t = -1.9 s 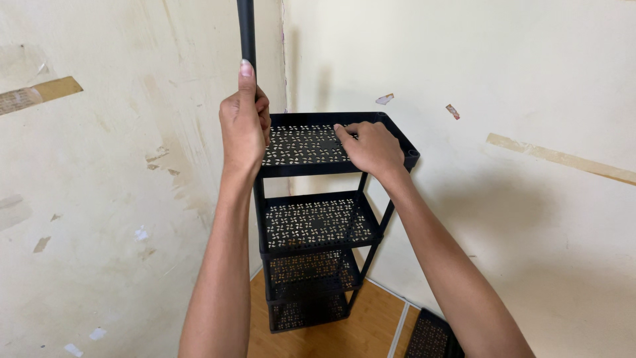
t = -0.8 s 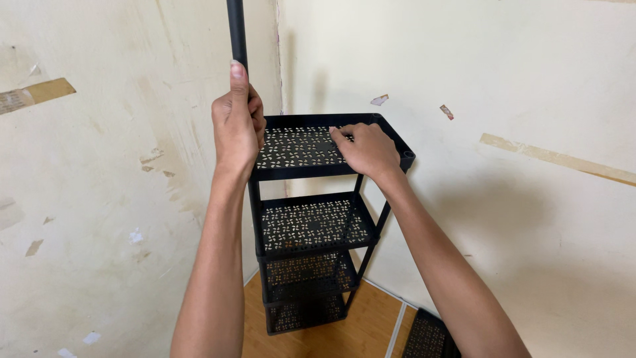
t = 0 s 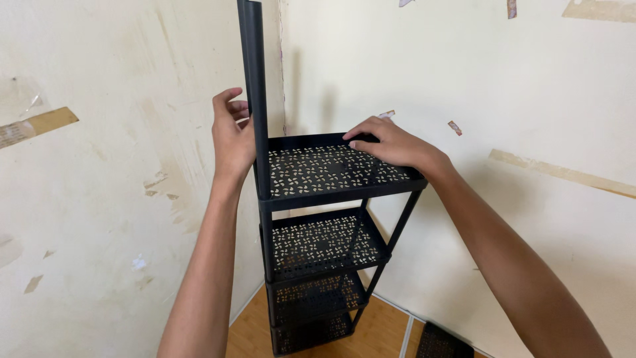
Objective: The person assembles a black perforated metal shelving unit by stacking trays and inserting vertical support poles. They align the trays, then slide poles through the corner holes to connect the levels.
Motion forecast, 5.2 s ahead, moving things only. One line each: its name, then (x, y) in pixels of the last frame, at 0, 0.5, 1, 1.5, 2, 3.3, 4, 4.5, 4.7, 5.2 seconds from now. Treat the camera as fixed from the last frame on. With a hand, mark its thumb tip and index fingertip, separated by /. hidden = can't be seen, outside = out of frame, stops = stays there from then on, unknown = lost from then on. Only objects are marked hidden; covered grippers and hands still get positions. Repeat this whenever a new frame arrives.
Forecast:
black perforated shelving unit: (324, 239) (324, 228) (323, 236) (305, 242) (346, 243) (364, 239) (364, 243) (348, 227) (343, 217) (348, 221)
black support pole: (257, 104) (257, 104) (257, 104) (315, 114) (410, 89) (462, 86) (474, 90) (480, 70) (481, 59) (462, 61)
black support pole: (245, 65) (243, 59) (242, 58) (220, 77) (298, 99) (362, 101) (376, 104) (431, 94) (445, 87) (491, 78)
left hand: (263, 108)/(238, 91) (269, 73)/(250, 94) (263, 72)/(263, 103) (238, 80)/(235, 119) (313, 117)/(320, 140) (360, 111)/(362, 151) (369, 111)/(366, 153) (428, 129)/(420, 150) (434, 129)/(430, 145) (392, 130)/(387, 133)
right hand: (352, 146)/(349, 141) (343, 151)/(343, 129) (288, 165)/(294, 147) (296, 161)/(284, 164) (403, 106)/(382, 111) (456, 97)/(433, 108) (476, 79)/(464, 116) (483, 73)/(458, 77) (485, 67)/(490, 47) (485, 72)/(459, 74)

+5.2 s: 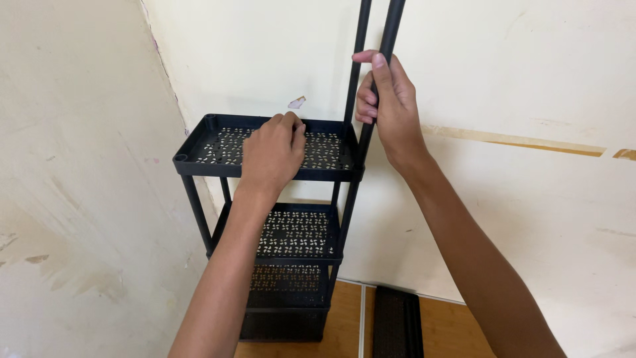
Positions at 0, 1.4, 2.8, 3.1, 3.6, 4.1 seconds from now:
black perforated shelving unit: (278, 229) (277, 232) (285, 227) (271, 226) (264, 223) (264, 223)
black support pole: (384, 62) (372, 71) (382, 69) (360, 65) (350, 67) (352, 66)
left hand: (301, 124)/(296, 128) (290, 138)/(264, 146) (252, 140)/(242, 155) (218, 135)/(212, 154) (248, 141)/(225, 141) (254, 144)/(227, 141)
right hand: (378, 56)/(353, 60) (379, 68)/(355, 76) (374, 69)/(361, 94) (358, 62)/(347, 88) (345, 68)/(336, 93) (349, 73)/(337, 94)

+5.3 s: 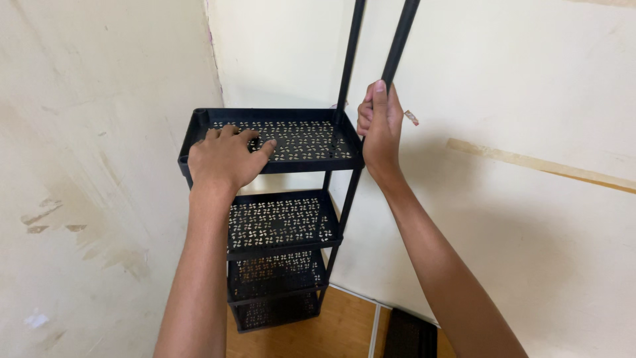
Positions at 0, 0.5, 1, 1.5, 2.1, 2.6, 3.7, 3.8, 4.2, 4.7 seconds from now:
black support pole: (391, 72) (383, 81) (387, 74) (395, 89) (398, 88) (398, 88) (386, 72) (387, 75) (384, 74) (396, 73)
left hand: (272, 145)/(252, 137) (266, 144)/(252, 139) (268, 145)/(252, 143) (300, 131)/(290, 102) (295, 138)/(285, 112) (297, 140)/(285, 112) (295, 132)/(288, 111) (293, 129)/(287, 112) (291, 132)/(283, 109) (329, 133)/(306, 139)
right hand: (383, 82)/(368, 103) (367, 83)/(365, 116) (364, 90)/(379, 120) (372, 97)/(381, 129) (344, 58)/(338, 69) (336, 62)/(355, 82) (394, 55)/(383, 97) (397, 59)/(386, 99) (400, 58)/(384, 97) (404, 72)/(384, 102)

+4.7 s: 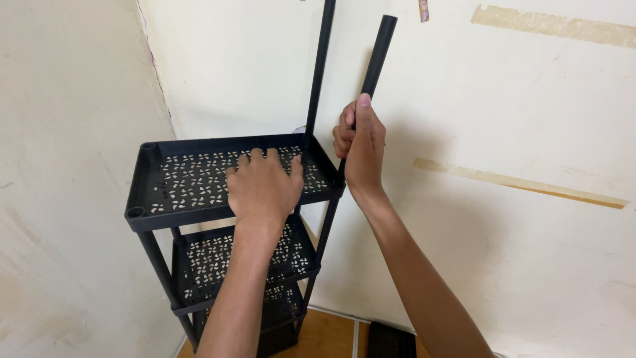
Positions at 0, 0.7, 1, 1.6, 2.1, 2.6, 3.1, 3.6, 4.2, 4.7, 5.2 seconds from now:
black perforated shelving unit: (246, 255) (241, 256) (251, 256) (245, 258) (253, 263) (242, 279) (251, 281) (264, 294) (274, 294) (273, 299) (275, 306)
black support pole: (320, 64) (320, 64) (320, 64) (320, 64) (343, 67) (368, 99) (375, 110) (364, 108) stops
black support pole: (364, 104) (356, 96) (362, 103) (372, 102) (302, 161) (302, 161) (302, 161) (302, 161) (279, 174) (278, 163) (273, 177)
left hand: (294, 159)/(270, 165) (271, 153)/(262, 163) (230, 162)/(220, 184) (229, 172)/(220, 183) (229, 191)/(233, 189) (194, 185)/(219, 187) (207, 179)/(229, 181) (201, 178)/(247, 162) (285, 195)/(304, 233) (266, 185)/(282, 231) (246, 195)/(271, 248)
right hand: (369, 98)/(350, 128) (337, 123)/(320, 115) (333, 122)/(321, 148) (357, 118)/(328, 142) (327, 115)/(322, 114) (369, 113)/(352, 141) (386, 115)/(355, 137) (368, 115)/(340, 134) (366, 115)/(349, 153) (363, 110)/(359, 153) (372, 110)/(362, 154)

